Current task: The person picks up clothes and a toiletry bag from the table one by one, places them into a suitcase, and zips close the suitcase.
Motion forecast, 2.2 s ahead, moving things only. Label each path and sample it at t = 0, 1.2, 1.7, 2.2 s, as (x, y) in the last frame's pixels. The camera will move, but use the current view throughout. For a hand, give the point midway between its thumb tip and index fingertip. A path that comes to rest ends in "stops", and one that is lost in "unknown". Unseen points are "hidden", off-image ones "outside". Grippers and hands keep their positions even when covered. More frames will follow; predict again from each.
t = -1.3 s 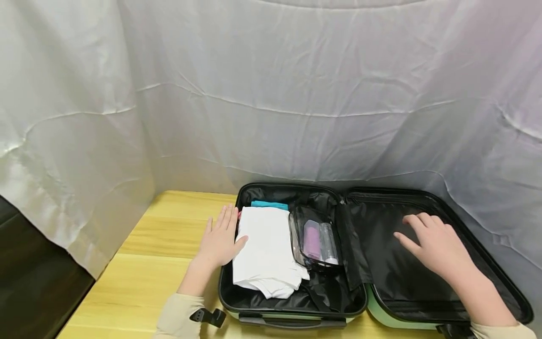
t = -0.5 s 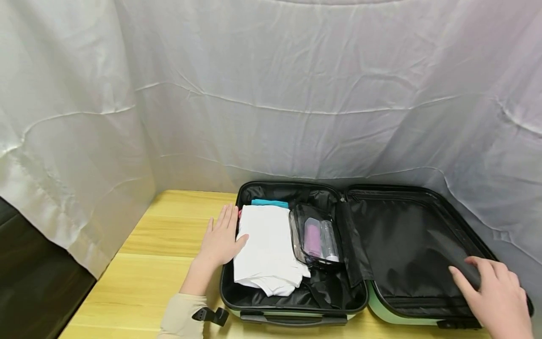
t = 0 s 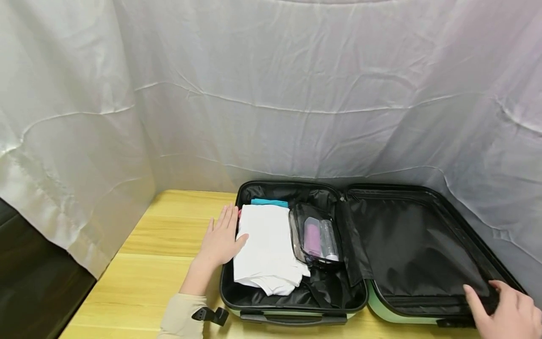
right hand: (488, 287) (492, 310) unknown

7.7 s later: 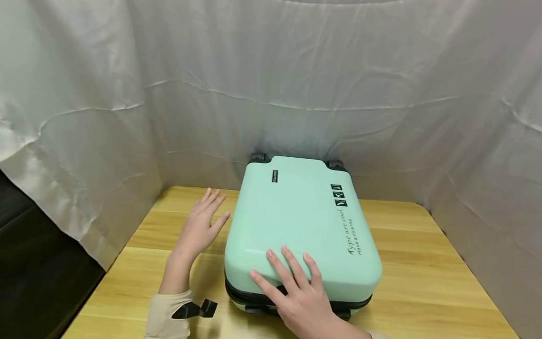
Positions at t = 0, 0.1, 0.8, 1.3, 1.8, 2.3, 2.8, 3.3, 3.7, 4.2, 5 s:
left hand: (229, 205) (230, 204) (250, 221) (278, 259) (296, 281) stops
right hand: (268, 279) (267, 280) (275, 289) (320, 271) (369, 253) (382, 238) (367, 259) (365, 253) (372, 263) (377, 270) (381, 288)

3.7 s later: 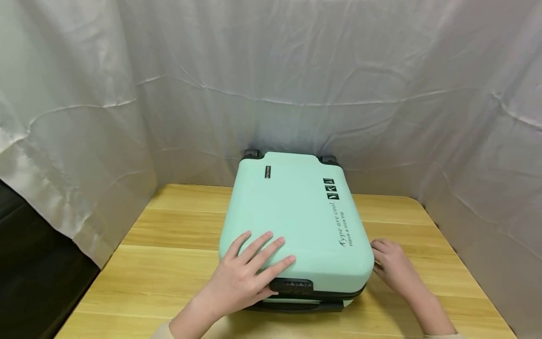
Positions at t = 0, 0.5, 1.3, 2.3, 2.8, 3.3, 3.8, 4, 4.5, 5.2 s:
right hand: (365, 256) (370, 263) (373, 280) (372, 296) (355, 307) (353, 311) (349, 312) (350, 312) (343, 315) (322, 315)

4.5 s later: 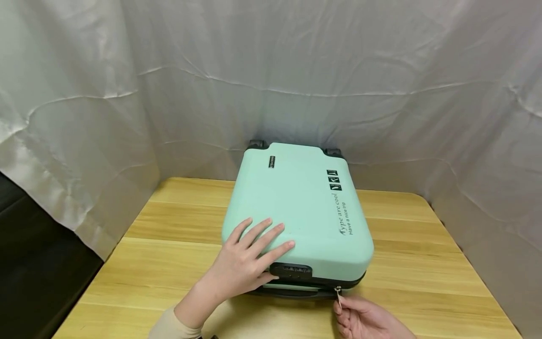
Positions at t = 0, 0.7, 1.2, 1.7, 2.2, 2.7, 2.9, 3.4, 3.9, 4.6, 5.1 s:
left hand: (286, 261) (285, 262) (277, 254) (264, 242) (265, 242) (265, 243) (265, 243) (265, 241) (265, 240) (264, 245) (276, 294)
right hand: (341, 304) (320, 302) (321, 302) (319, 302) (305, 300) (288, 299) (281, 298) (282, 299) (286, 307) (305, 298) (324, 280)

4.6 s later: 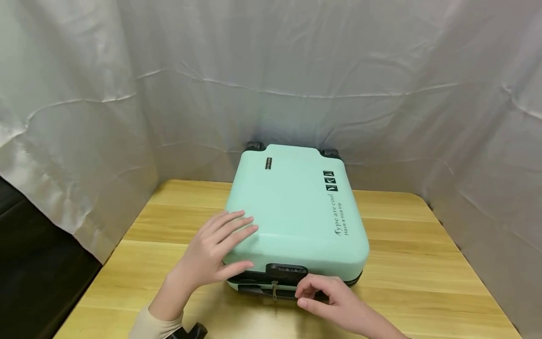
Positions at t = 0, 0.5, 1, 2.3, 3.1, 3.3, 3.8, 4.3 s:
left hand: (259, 245) (270, 294) (268, 311) (271, 299) (273, 296) (269, 295) (255, 294) (235, 292)
right hand: (300, 299) (318, 280) (334, 254) stops

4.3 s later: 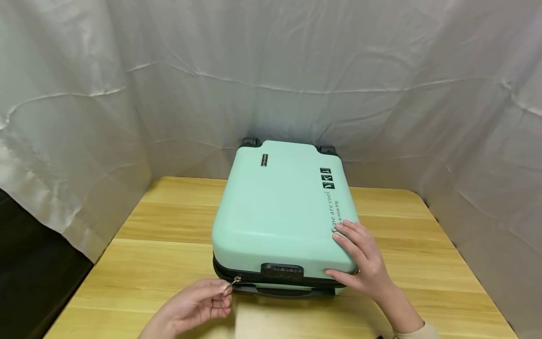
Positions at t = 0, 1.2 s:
right hand: (330, 255) (314, 258)

